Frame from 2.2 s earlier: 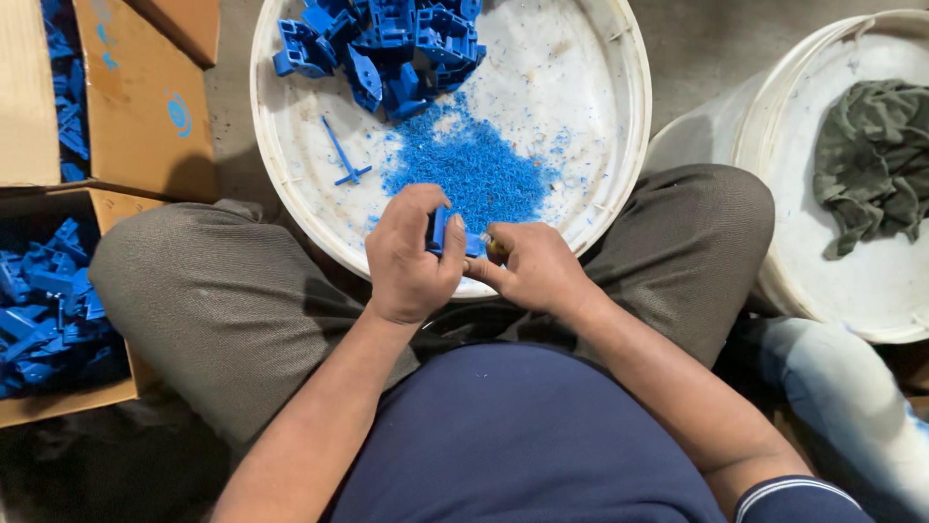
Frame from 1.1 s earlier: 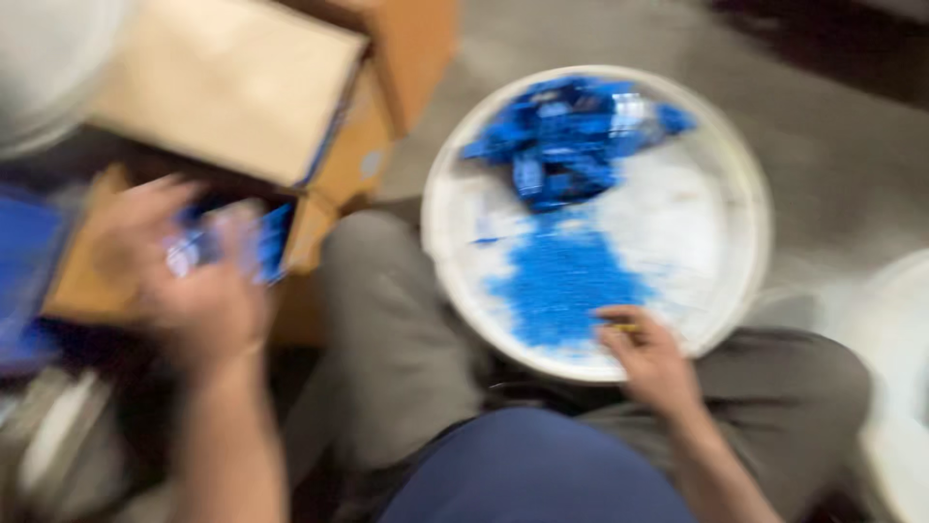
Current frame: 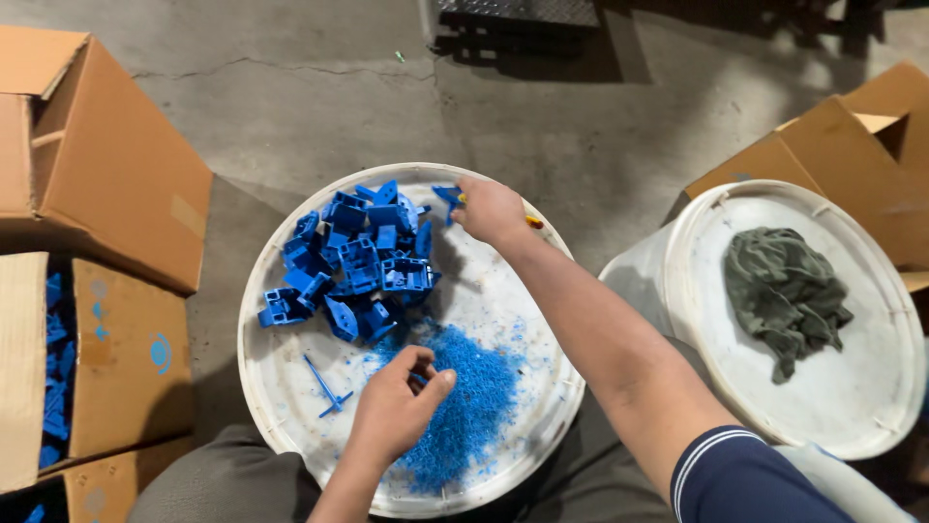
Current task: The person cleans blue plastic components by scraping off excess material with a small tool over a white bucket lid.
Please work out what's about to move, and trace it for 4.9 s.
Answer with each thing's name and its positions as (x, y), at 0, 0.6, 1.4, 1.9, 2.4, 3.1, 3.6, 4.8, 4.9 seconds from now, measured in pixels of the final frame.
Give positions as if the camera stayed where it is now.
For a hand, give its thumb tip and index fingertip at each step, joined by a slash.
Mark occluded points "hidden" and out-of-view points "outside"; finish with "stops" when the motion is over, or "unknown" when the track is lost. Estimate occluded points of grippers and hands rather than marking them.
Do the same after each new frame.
blue plastic component: (450, 200) (451, 375) (418, 398) (429, 417) (438, 402) (437, 413) (437, 412) stops
small yellow-handled scraping tool: (501, 211) (491, 388) (490, 402) (471, 395) (451, 396) (440, 404) (441, 408) (439, 423) (437, 422)
left hand: (449, 380)/(433, 364) (472, 401)/(447, 349) (446, 423)/(432, 377) (413, 398)/(450, 411) (413, 361)/(421, 376) (431, 373)/(428, 375) (432, 375)/(428, 378) (428, 369)/(427, 376) (427, 369)/(425, 376)
right hand: (454, 211)/(463, 188) (472, 409)/(474, 383) (465, 388)/(465, 391) (452, 412)/(452, 398) (424, 436)/(438, 392) (417, 460)/(447, 410) (413, 457)/(445, 413) (409, 450)/(450, 426) (408, 452)/(450, 426)

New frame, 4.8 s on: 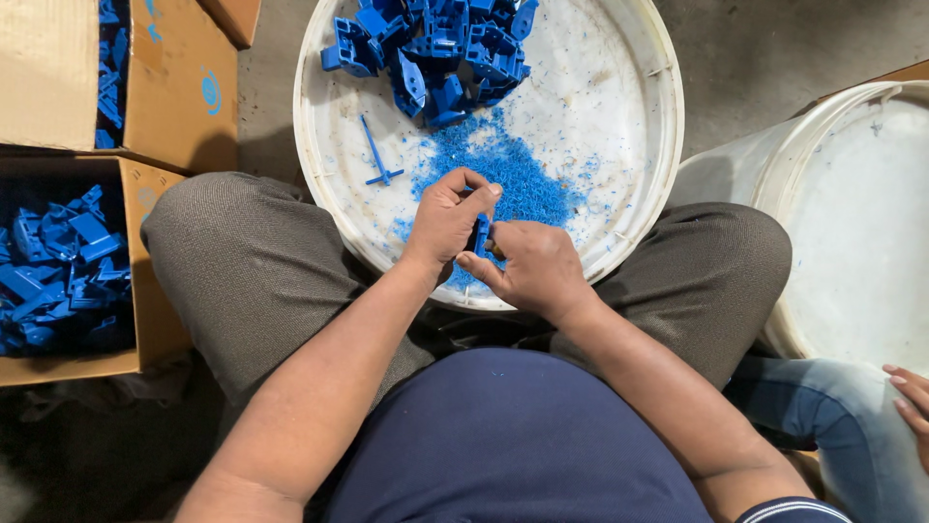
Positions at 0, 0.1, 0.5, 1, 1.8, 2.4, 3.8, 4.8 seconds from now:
blue plastic component: (479, 235) (478, 235) (481, 239) (481, 236) (479, 231) (489, 221) (489, 224) (488, 203)
small yellow-handled scraping tool: (495, 247) (494, 246) (497, 239) (497, 243) (512, 236) (536, 214) (519, 218) (524, 217)
right hand: (458, 264)/(505, 255) (457, 264)/(505, 253) (460, 266)/(506, 255) (459, 265)/(509, 257) (478, 247)/(507, 242) (487, 244)/(526, 215) (469, 267)/(524, 234) (488, 233)/(524, 230)

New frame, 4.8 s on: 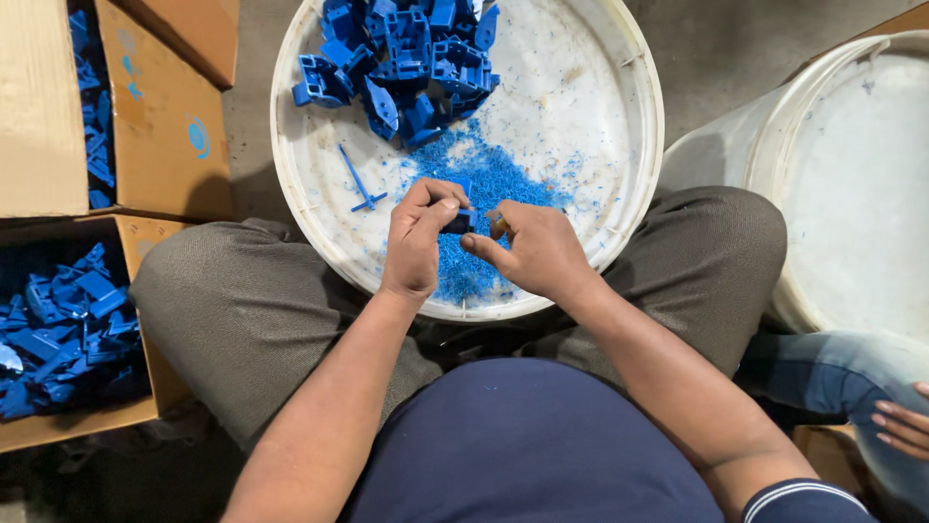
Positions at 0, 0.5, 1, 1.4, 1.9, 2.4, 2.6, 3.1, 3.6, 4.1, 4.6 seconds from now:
blue plastic component: (459, 216) (468, 219) (460, 221) (458, 235) (459, 236) (460, 240) (461, 237) (458, 232) (459, 229) (459, 230) (450, 223)
small yellow-handled scraping tool: (498, 225) (494, 227) (486, 238) (491, 231) (483, 231) (483, 233) (482, 233) (478, 241) (476, 243) (477, 245) (484, 253)
left hand: (449, 206)/(457, 206) (457, 221)/(454, 220) (459, 204)/(459, 207) (452, 189)/(455, 215) (456, 191)/(458, 215) (459, 188)/(460, 218) (460, 188)/(460, 214) (452, 183)/(456, 211) (451, 182)/(455, 214) (451, 183)/(456, 213) (429, 181)/(439, 207)
right hand: (462, 247)/(501, 238) (461, 243)/(501, 242) (461, 245)/(500, 247) (449, 279)/(486, 233) (450, 281)/(490, 237) (448, 288)/(487, 240) (449, 279)/(490, 244) (448, 274)/(495, 257) (444, 272)/(489, 253) (444, 272)/(488, 253) (447, 265)/(492, 257)

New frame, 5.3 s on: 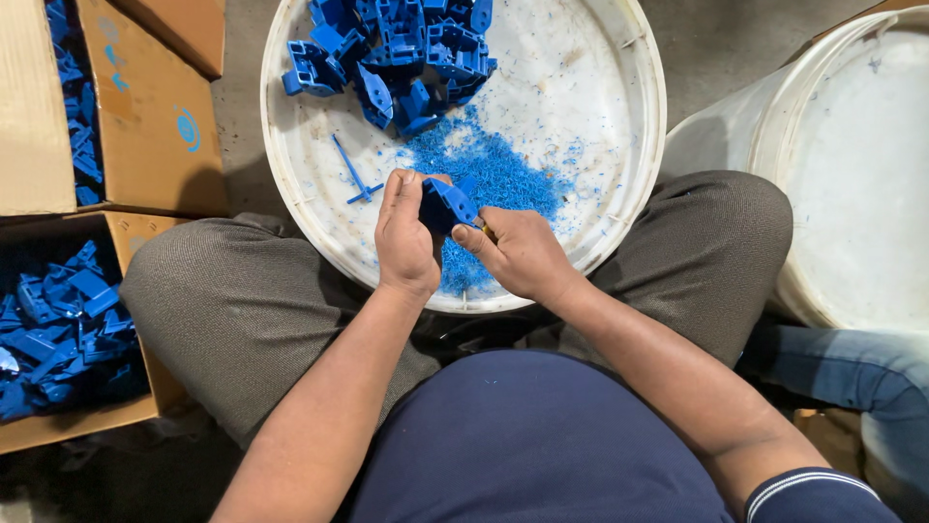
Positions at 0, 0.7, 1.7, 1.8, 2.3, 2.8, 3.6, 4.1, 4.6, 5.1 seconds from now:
blue plastic component: (449, 205) (450, 214) (451, 218) (450, 224) (448, 220) (451, 224) (446, 215) (463, 230) (457, 237) (457, 241)
small yellow-handled scraping tool: (488, 230) (489, 219) (484, 227) (482, 235) (488, 243) (481, 235) (490, 236) (503, 216) (487, 220) (484, 227)
left hand: (408, 175)/(427, 188) (442, 178)/(433, 188) (461, 187)/(449, 197) (463, 189)/(450, 197) (459, 187)/(449, 195) (424, 171)/(437, 209) (428, 176)/(436, 185) (452, 193)/(450, 186) (451, 197)/(449, 196) (453, 196)/(448, 198)
right hand: (454, 234)/(488, 248) (450, 251)/(486, 222) (448, 262)/(489, 233) (448, 266)/(490, 241) (450, 257)/(498, 252) (449, 265)/(485, 238) (451, 261)/(493, 251) (474, 225)/(485, 225) (452, 286)/(484, 230) (449, 284)/(494, 244)

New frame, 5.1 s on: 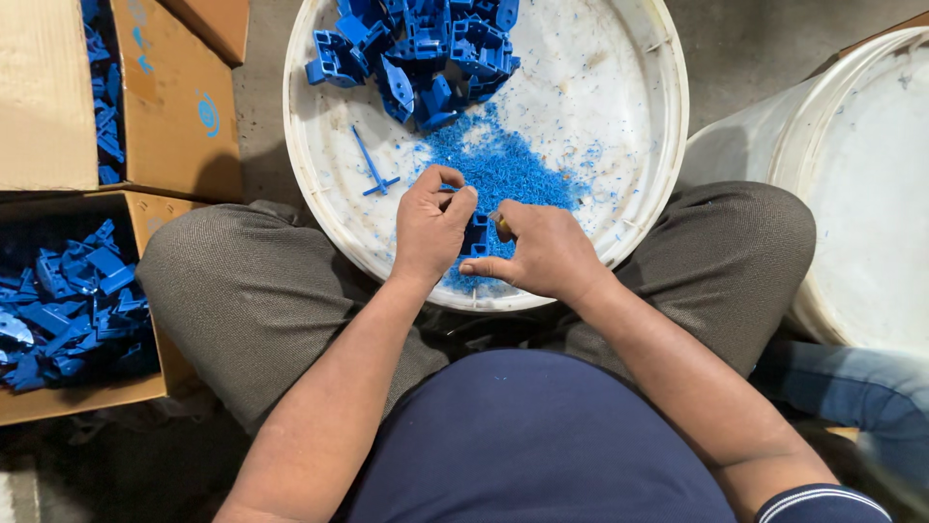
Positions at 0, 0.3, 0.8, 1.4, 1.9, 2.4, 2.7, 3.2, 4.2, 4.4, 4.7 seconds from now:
blue plastic component: (473, 235) (474, 233) (474, 232) (472, 222) (476, 226) (476, 230) (477, 230) (473, 225) (479, 215) (478, 219) (469, 216)
small yellow-handled scraping tool: (501, 222) (500, 227) (497, 242) (518, 214) (513, 214) (510, 221) (507, 225) (512, 221) (500, 236) (507, 217) (506, 218)
left hand: (472, 190)/(466, 192) (471, 189)/(465, 193) (468, 187)/(463, 191) (450, 182)/(466, 197) (462, 186)/(465, 207) (465, 185)/(465, 212) (467, 187)/(468, 214) (448, 177)/(452, 218) (461, 179)/(460, 216) (467, 182)/(461, 216) (466, 202)/(461, 201)
right hand: (464, 277)/(510, 240) (463, 271)/(517, 248) (461, 267)/(520, 258) (489, 223)/(504, 218) (473, 250)/(515, 227) (470, 253)/(515, 231) (470, 252)/(512, 238) (474, 249)/(507, 232) (469, 246)/(511, 245) (472, 242)/(504, 226) (471, 243)/(505, 229)

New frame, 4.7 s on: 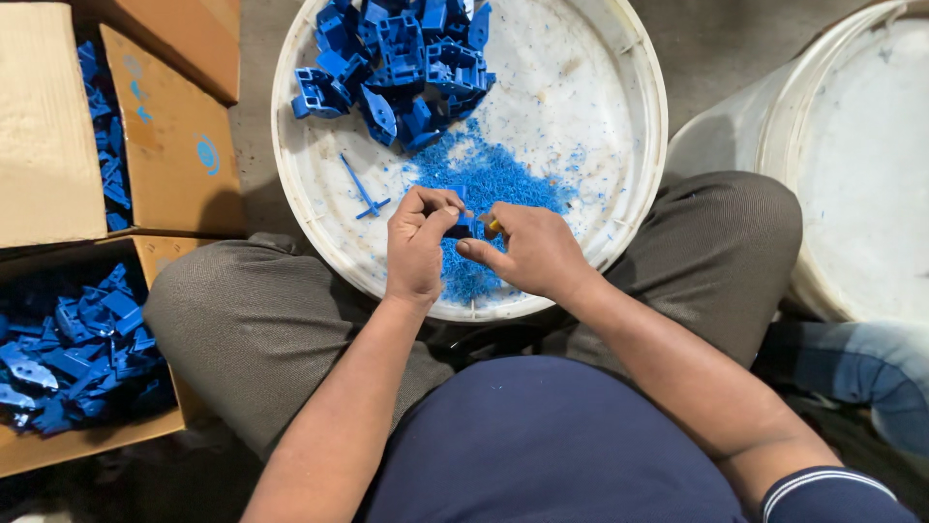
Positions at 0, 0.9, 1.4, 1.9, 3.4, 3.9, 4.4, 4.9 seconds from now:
small yellow-handled scraping tool: (492, 225) (497, 226) (481, 223) (481, 225) (480, 232) (477, 240) (477, 239) (478, 246)
left hand: (452, 213)/(447, 213) (447, 199)/(450, 200) (457, 200)/(457, 214) (463, 200)/(461, 217) (461, 194)/(459, 214) (457, 192)/(456, 211) (456, 193)/(456, 211) (447, 190)/(449, 210)
right hand: (459, 253)/(493, 236) (460, 251)/(498, 237) (451, 290)/(485, 230) (451, 294)/(487, 234) (447, 283)/(490, 239) (445, 282)/(489, 246) (444, 282)/(487, 248) (447, 278)/(496, 258)

